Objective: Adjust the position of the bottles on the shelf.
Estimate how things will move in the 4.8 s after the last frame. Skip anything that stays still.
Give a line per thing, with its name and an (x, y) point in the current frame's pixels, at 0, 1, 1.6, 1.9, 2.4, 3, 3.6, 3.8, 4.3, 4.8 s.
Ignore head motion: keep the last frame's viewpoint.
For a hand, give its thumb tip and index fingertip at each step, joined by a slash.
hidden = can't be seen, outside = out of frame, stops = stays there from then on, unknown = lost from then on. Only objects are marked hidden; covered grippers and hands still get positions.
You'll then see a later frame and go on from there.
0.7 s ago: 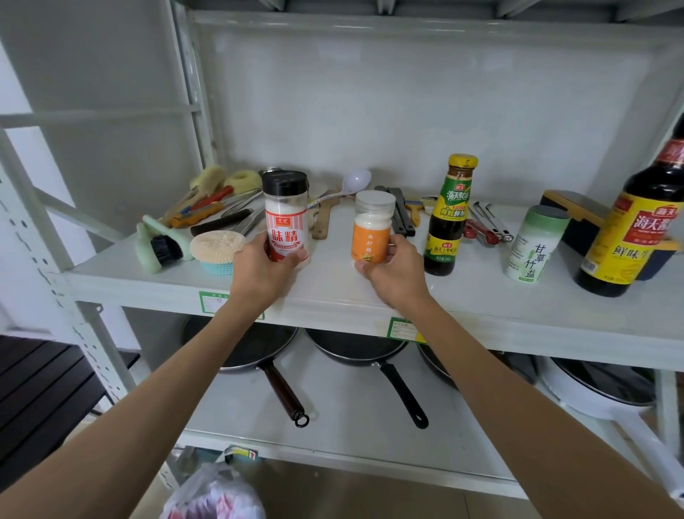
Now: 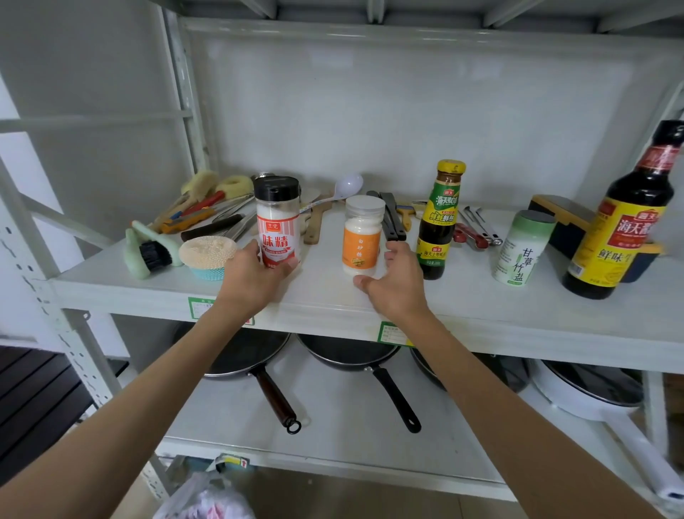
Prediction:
left hand: (298, 260)/(275, 242) (419, 281)/(422, 252) (430, 278)/(438, 244) (474, 304)/(490, 271) (481, 311)/(487, 276) (529, 316)/(537, 282) (583, 301)/(589, 280) (608, 285)/(610, 261) (595, 284)/(607, 261) (596, 287)/(604, 259)
right hand: (355, 275)/(382, 245) (426, 272)/(440, 253) (451, 279)/(465, 252) (505, 279)/(544, 259) (505, 273)/(534, 258) (587, 282)/(642, 271) (578, 281)/(624, 270) (581, 290)/(623, 270) (586, 304)/(626, 279) (590, 300)/(631, 281)

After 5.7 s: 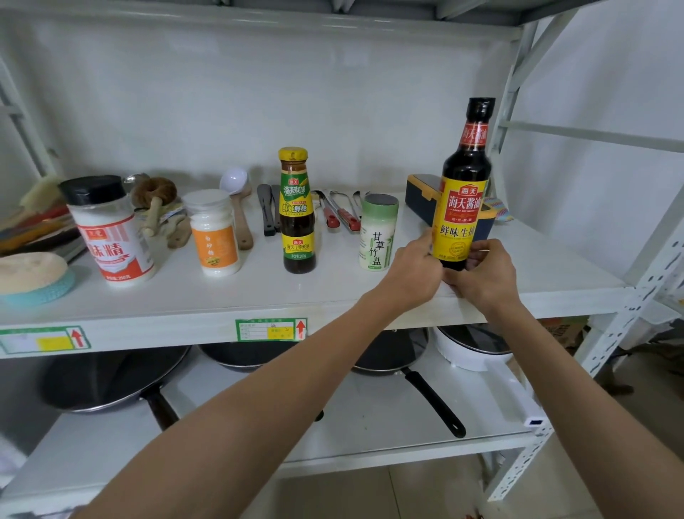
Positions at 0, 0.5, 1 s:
left hand: (426, 265)/(437, 237) (357, 292)/(370, 253) (318, 305)/(338, 263)

